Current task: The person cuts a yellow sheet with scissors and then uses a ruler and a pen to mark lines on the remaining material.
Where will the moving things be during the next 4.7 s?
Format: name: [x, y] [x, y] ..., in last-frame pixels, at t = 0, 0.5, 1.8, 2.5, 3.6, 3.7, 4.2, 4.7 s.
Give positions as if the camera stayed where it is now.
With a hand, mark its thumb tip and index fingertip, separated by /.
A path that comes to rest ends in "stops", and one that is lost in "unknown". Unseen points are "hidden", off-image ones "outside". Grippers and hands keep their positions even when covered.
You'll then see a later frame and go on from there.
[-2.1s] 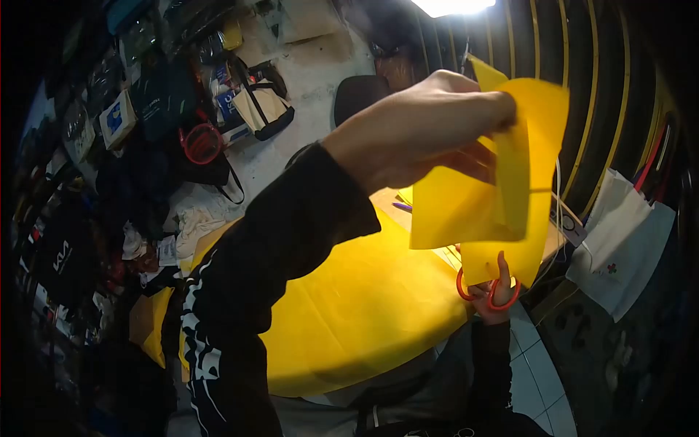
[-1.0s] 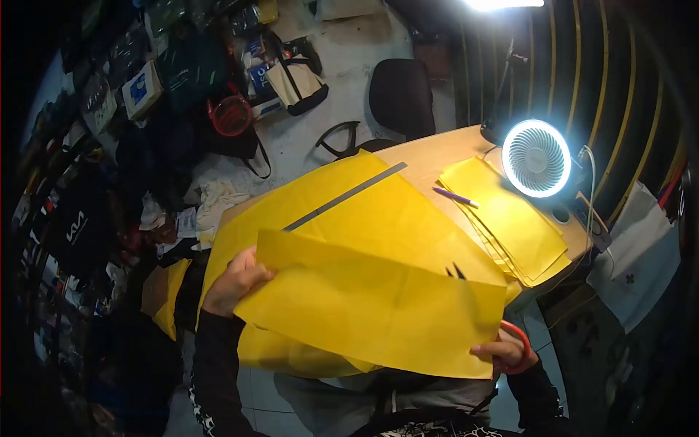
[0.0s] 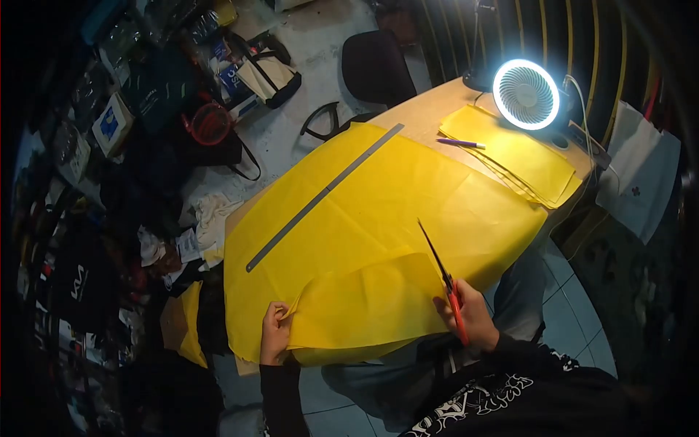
small cut yellow sheet: [366, 306] [353, 310] [512, 189] [522, 150] [511, 147] stops
red-handled scissors: [449, 284] [379, 307] [590, 146] [556, 109] [518, 139] [516, 139] [458, 155] [426, 166]
purple pen: [461, 143] [461, 143] hidden hidden [417, 139] [406, 144] [412, 310] [385, 363]
large yellow sheet: [366, 224] [366, 224] [366, 224] [366, 224] [366, 224] [366, 224] [366, 224] [355, 252]
left hand: [294, 314]/[288, 309] [292, 315]/[286, 311] [463, 136]/[467, 136] [460, 121]/[454, 119] [394, 146]/[404, 137] [383, 156]/[393, 145] [412, 324]/[397, 315] [391, 348]/[405, 351]
right hand: [436, 301]/[447, 294] [407, 275]/[419, 269] [542, 197]/[551, 196] [551, 139]/[553, 130] [507, 165]/[523, 158] [506, 162]/[522, 156] [464, 170]/[478, 162] [452, 166]/[459, 155]

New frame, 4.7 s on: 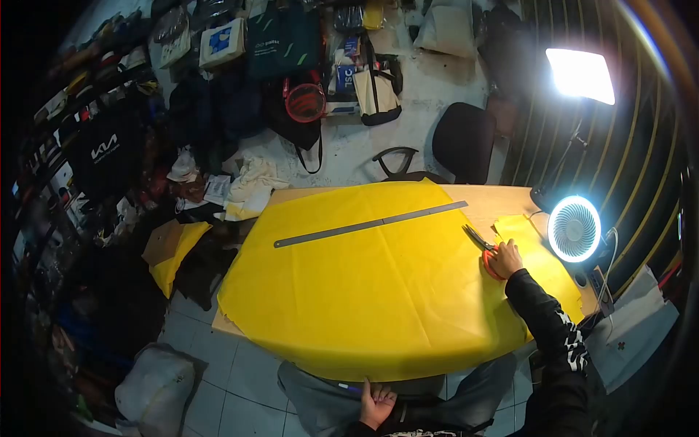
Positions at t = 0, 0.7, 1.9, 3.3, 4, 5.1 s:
red-handled scissors: [487, 249] [477, 267] [477, 267] [477, 267] [477, 267] [544, 254]
purple pen: [349, 387] [301, 400] [242, 400] [512, 261] [514, 260] [526, 258]
long metal ruler: [378, 222] [378, 222] [378, 222] [403, 231] [399, 234] [425, 251]
large yellow sheet: [377, 284] [368, 286] [365, 290] [392, 279] stops
left hand: [363, 377]/[374, 385] [316, 388]/[324, 398] [256, 392]/[257, 393] [399, 237]/[394, 228] [386, 238]/[384, 231] [418, 256]/[421, 250]
right hand: [491, 258]/[500, 253] [423, 303]/[426, 270] [438, 322]/[447, 292] [500, 284]/[504, 279] [502, 280]/[507, 276] [504, 277]/[517, 273]

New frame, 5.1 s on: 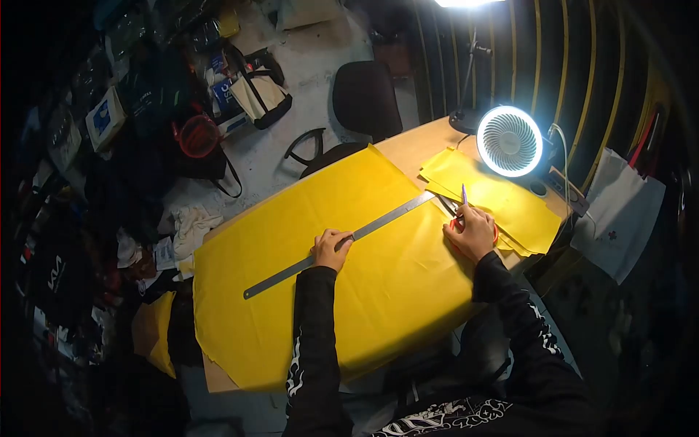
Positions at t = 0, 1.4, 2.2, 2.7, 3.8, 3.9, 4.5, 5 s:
red-handled scissors: [458, 216] [454, 220] [466, 182] [465, 180] [469, 189] stops
purple pen: [464, 197] [460, 197] [469, 161] [468, 161] [410, 194] [410, 195] [414, 193] [416, 191]
left hand: [350, 243]/[350, 235] [372, 242]/[370, 236] [389, 245]/[376, 222] unknown
right hand: [448, 226]/[461, 216] [452, 228]/[457, 219] [463, 190]/[469, 188] [462, 183]/[464, 177] [417, 224]/[418, 214] [417, 224]/[419, 214] [422, 217]/[420, 207] [427, 209]/[423, 208]

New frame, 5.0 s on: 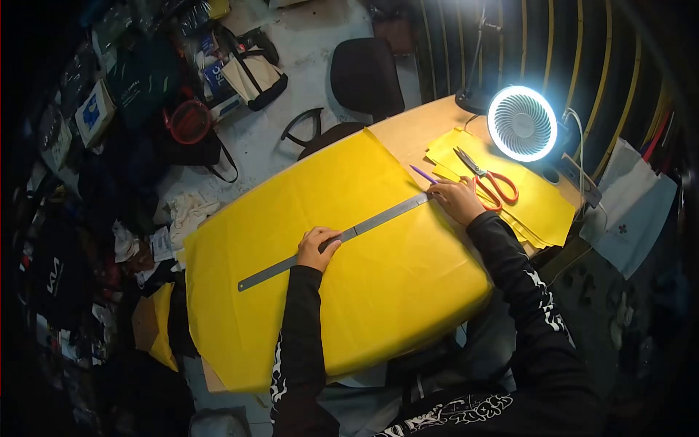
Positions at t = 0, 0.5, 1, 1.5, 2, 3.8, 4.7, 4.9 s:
long metal ruler: [352, 233] [358, 228] [362, 227] [366, 223] [354, 230] stops
left hand: [338, 243]/[337, 233] [344, 240]/[345, 231] [349, 238]/[348, 230] [354, 237]/[350, 220] [340, 244]/[322, 220] unknown

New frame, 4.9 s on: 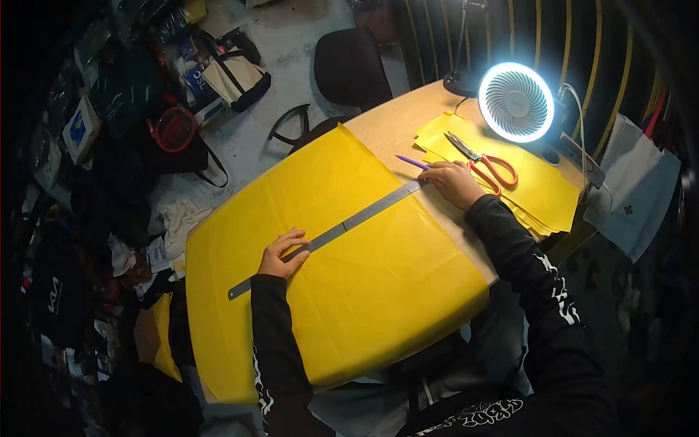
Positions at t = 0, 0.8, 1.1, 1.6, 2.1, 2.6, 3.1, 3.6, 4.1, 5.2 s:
purple pen: [413, 163] [414, 159] [435, 151] [439, 165] [433, 174] stops
right hand: [431, 181]/[422, 177] [429, 180]/[421, 174] [432, 164]/[426, 148] [437, 148]/[443, 165] [421, 181]/[420, 183] stops

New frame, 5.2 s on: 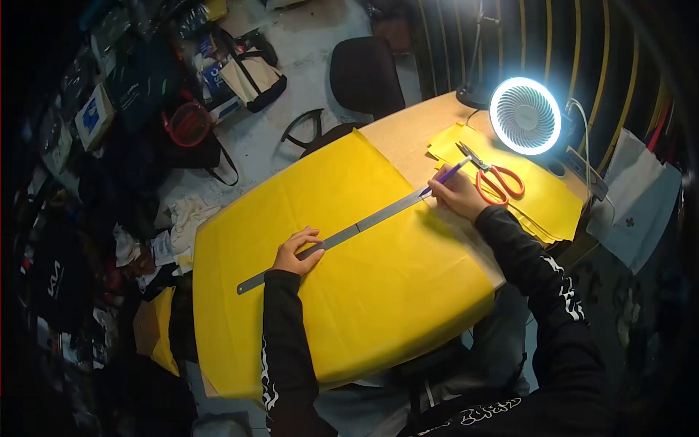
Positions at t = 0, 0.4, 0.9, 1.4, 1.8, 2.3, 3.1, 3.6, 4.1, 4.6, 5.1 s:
purple pen: [444, 177] [388, 202] [382, 210] [383, 211] [383, 211] [382, 212] [382, 212] [427, 163] [457, 151] [476, 137] [469, 145]
right hand: [431, 183]/[434, 187] [376, 214]/[379, 213] [370, 224]/[375, 223] [370, 224]/[374, 223] [371, 225]/[375, 224] [370, 224]/[375, 224] [370, 225]/[375, 224] [414, 165]/[411, 157] [462, 146]/[458, 137] [480, 145]/[486, 137] [478, 151]/[484, 149]

